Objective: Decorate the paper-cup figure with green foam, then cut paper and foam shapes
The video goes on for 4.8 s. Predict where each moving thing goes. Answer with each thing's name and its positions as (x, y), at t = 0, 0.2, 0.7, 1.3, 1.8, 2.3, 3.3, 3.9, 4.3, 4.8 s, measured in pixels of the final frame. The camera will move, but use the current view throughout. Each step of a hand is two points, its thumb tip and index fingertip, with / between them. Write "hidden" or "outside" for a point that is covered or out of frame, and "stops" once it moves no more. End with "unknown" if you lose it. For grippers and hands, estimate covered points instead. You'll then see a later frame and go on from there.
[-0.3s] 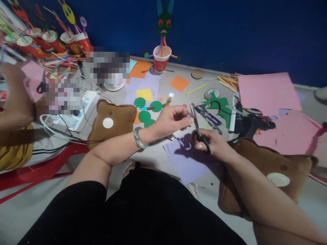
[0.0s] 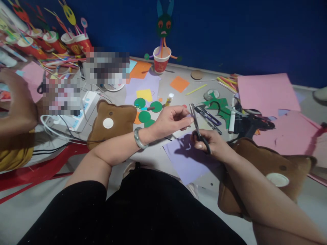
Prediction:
black-handled scissors: (197, 127) (197, 127) (197, 127) (198, 127) (197, 127) (197, 127) (223, 116) (216, 116) stops
small purple paper piece: (190, 116) (190, 116) (190, 116) (191, 114) (190, 114) (189, 114) (193, 123) (194, 124) (194, 126) (193, 128)
left hand: (203, 119)/(186, 121) (203, 119)/(186, 121) (203, 119)/(186, 121) (204, 110)/(188, 120) (203, 114)/(185, 120) (203, 114)/(185, 119) (194, 117)/(190, 125) (195, 115)/(189, 125) (201, 125)/(190, 126) (198, 130)/(189, 130)
right hand: (190, 144)/(198, 145) (190, 144)/(198, 144) (190, 143)/(199, 144) (190, 144)/(199, 144) (189, 143)/(198, 144) (190, 143)/(199, 144) (198, 123)/(199, 126) (192, 124)/(196, 127) (192, 125)/(196, 128) (191, 127)/(196, 129)

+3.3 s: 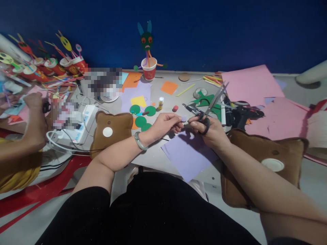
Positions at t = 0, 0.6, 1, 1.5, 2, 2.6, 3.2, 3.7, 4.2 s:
black-handled scissors: (208, 112) (204, 113) (203, 113) (203, 112) (206, 114) (210, 112) (189, 124) (188, 126) (186, 126)
small purple paper piece: (184, 122) (185, 122) (185, 124) (186, 126) (186, 126) (184, 118) (182, 119) (179, 116) (177, 117)
left hand: (184, 116)/(182, 124) (185, 114)/(182, 124) (192, 122)/(183, 125) (190, 127)/(182, 129) (193, 128)/(182, 129) (186, 118)/(180, 121) (185, 114)/(177, 116) (182, 115)/(174, 117) (179, 119)/(172, 119)
right hand: (188, 120)/(191, 123) (184, 123)/(188, 125) (183, 123)/(188, 126) (183, 125)/(189, 126) (184, 125)/(191, 129) (189, 121)/(196, 125) (181, 136)/(184, 135) (184, 138)/(189, 140) (184, 140)/(191, 142)

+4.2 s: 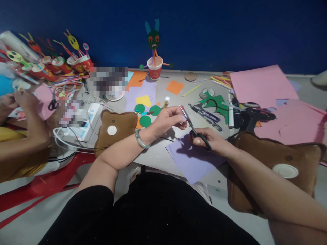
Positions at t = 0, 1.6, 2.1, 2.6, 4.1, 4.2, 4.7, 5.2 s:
black-handled scissors: (193, 127) (210, 118) (211, 117) (211, 116) (210, 119) (210, 118) (210, 117) (194, 125)
small purple paper piece: (184, 118) (167, 126) (169, 125) (188, 126) (192, 128) (192, 128) (194, 124) (190, 118)
left hand: (186, 119)/(179, 119) (162, 117)/(161, 118) (164, 125)/(166, 126) (188, 126)/(184, 125) (192, 128)/(188, 128) (193, 127)/(189, 127) (201, 121)/(190, 124) (196, 115)/(186, 119)
right hand: (190, 141)/(197, 143) (198, 130)/(200, 133) unknown

